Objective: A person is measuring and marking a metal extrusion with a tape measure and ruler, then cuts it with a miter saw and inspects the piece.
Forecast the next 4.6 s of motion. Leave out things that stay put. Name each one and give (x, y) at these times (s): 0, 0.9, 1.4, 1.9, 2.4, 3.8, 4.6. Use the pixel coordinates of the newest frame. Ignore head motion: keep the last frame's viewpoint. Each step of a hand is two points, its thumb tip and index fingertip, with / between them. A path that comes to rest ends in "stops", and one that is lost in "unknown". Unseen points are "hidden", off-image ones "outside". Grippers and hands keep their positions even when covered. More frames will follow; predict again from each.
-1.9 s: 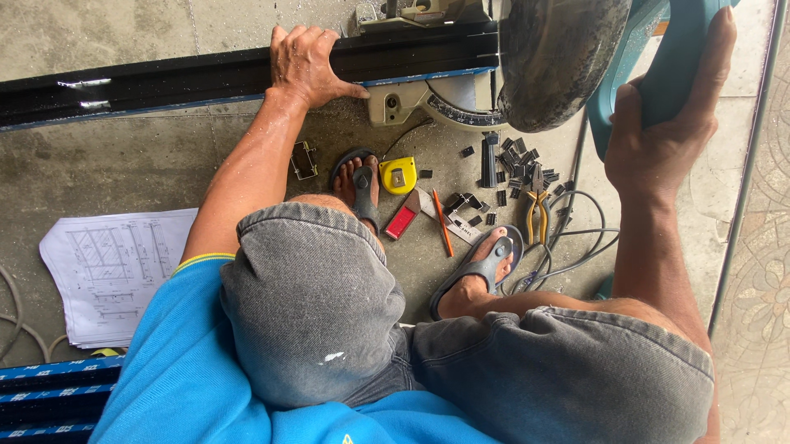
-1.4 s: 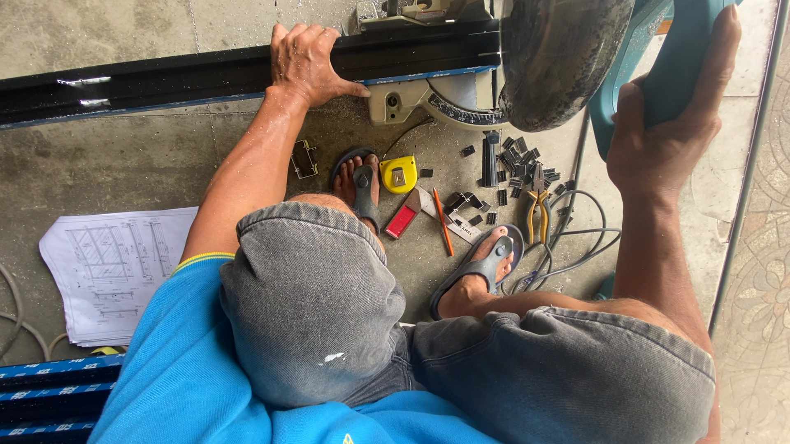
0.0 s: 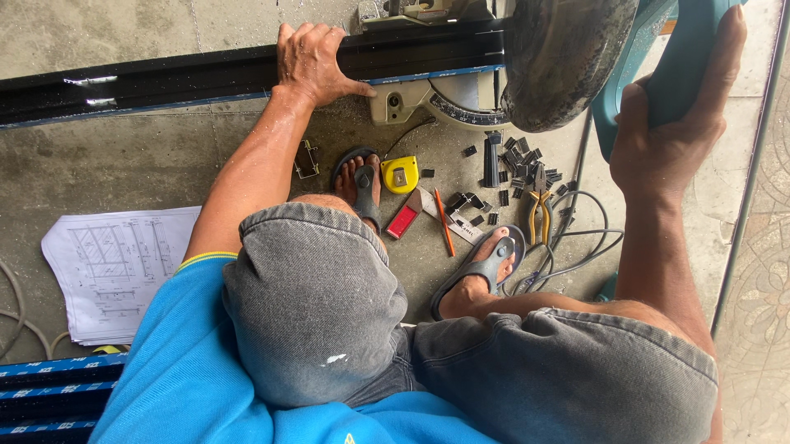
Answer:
long black aluminum extrusion: (246, 74) (250, 73) (253, 73) (256, 72) (258, 72) (264, 72) (250, 73)
left hand: (384, 100)/(348, 31) (388, 101)/(354, 31) (391, 100)/(357, 27) (393, 101)/(358, 33) (396, 101)/(362, 32) (401, 100)/(363, 34) (387, 99)/(349, 32)
right hand: (639, 101)/(739, 25) (640, 102)/(739, 26) (637, 103)/(738, 26) (638, 105)/(738, 25) (638, 105)/(737, 27) (638, 102)/(738, 27) (645, 95)/(751, 10)

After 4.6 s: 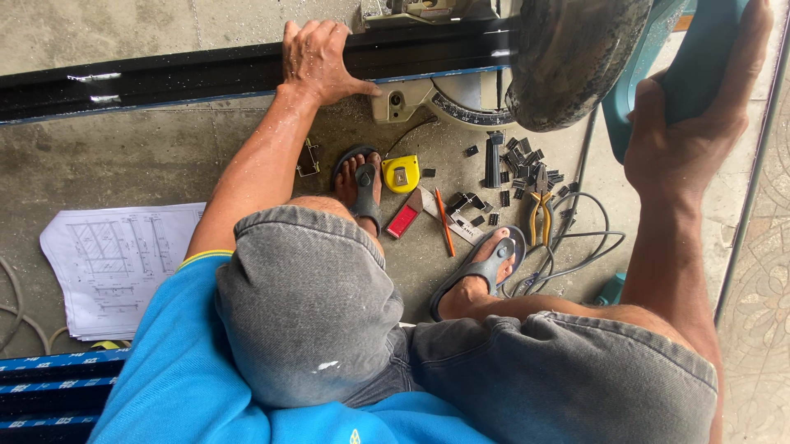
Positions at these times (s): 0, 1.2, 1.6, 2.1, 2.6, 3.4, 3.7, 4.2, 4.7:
left hand: (389, 98)/(351, 30) (361, 101)/(333, 38) (363, 101)/(337, 31) (362, 101)/(336, 33) (360, 99)/(335, 35) (361, 100)/(335, 32) stops

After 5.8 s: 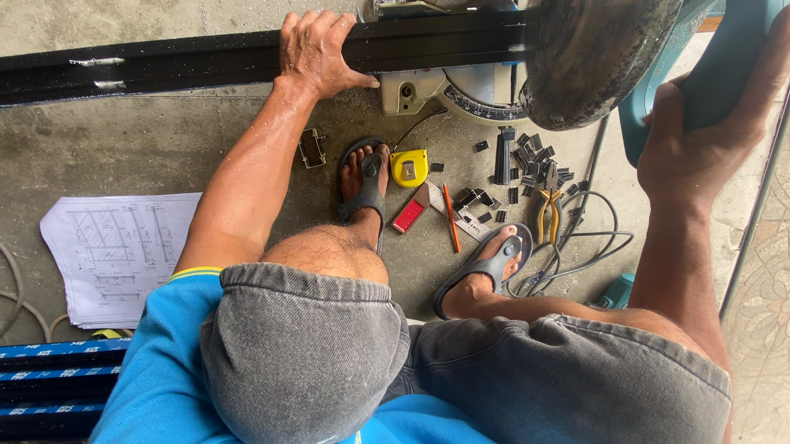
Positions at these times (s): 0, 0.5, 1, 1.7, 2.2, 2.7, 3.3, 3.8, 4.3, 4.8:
long black aluminum extrusion: (254, 58) (261, 57) (268, 55) (276, 57) (253, 75) (279, 79) (303, 74) (284, 74) (275, 73) (283, 70)
miter saw head with teal handle: (643, 49) (644, 51) (644, 50) (646, 49) (662, 9) outside stops
short black hollow profile offcut: (473, 199) (473, 199) (473, 199) (473, 199) (473, 199) (473, 199) (472, 215) (475, 95) (457, 85) (453, 89)
left hand: (385, 91)/(359, 16) (389, 90)/(362, 22) (397, 89)/(372, 16) (407, 89)/(377, 17) (363, 110)/(326, 58) (388, 113)/(356, 58) (422, 182)/(428, 157) (465, 128)/(461, 45) (467, 105)/(469, 33) (475, 106)/(468, 32)
right hand: (676, 98)/(789, 24) (675, 98)/(789, 25) (675, 97)/(787, 23) (685, 84)/outside unknown

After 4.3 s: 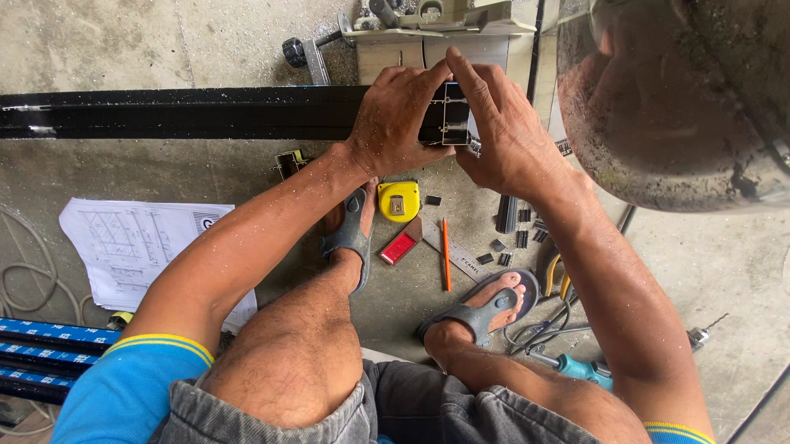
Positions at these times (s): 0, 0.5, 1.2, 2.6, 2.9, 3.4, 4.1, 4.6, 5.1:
long black aluminum extrusion: (216, 113) (224, 110) (235, 109) (210, 114) (213, 113) (220, 112) (214, 113) (194, 120) (204, 114)
short black hollow profile offcut: (453, 115) (452, 116) (445, 110) (444, 105) (444, 104) (441, 102) (442, 100) (448, 102) (449, 101)
right hand: (464, 152)/(460, 57) (467, 152)/(518, 64) (468, 278)/(477, 261) (469, 274)/(477, 260) stops

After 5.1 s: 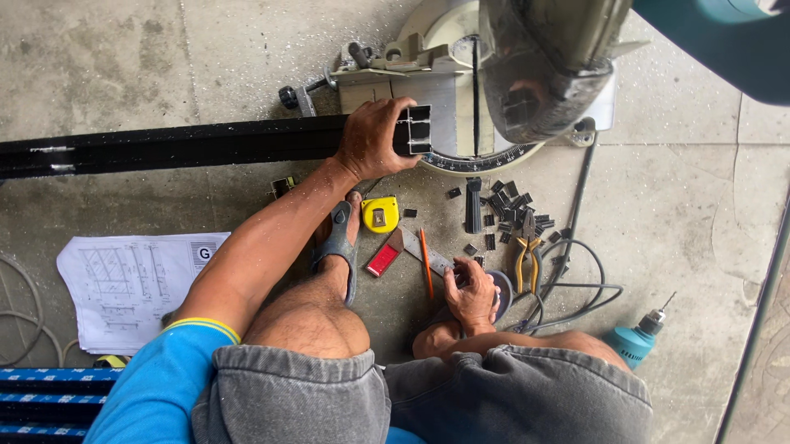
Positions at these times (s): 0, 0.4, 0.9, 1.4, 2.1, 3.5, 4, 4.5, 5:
long black aluminum extrusion: (216, 143) (227, 143) (230, 142) (230, 143) (230, 143) (217, 149) (207, 146) (243, 125) (243, 123)
miter saw head with teal handle: (562, 43) (562, 43) (562, 43) (562, 43) (562, 43) (562, 43) (566, 58) (571, 73) (575, 88)
short black hollow profile offcut: (416, 130) (416, 131) (418, 129) (418, 128) (418, 129) (412, 233) stops
left hand: (417, 161)/(416, 108) (417, 160)/(417, 109) (417, 159)/(417, 109) (418, 157)/(418, 109) (418, 158)/(418, 109) (408, 257)/(429, 218) (316, 171)/(289, 118) (365, 150)/(333, 90) (369, 144)/(336, 88)
right hand: (449, 275)/(455, 264) (451, 274)/(456, 263) (453, 274)/(458, 264) (454, 274)/(459, 264) (454, 274)/(459, 265) (488, 265)/(500, 253) unknown

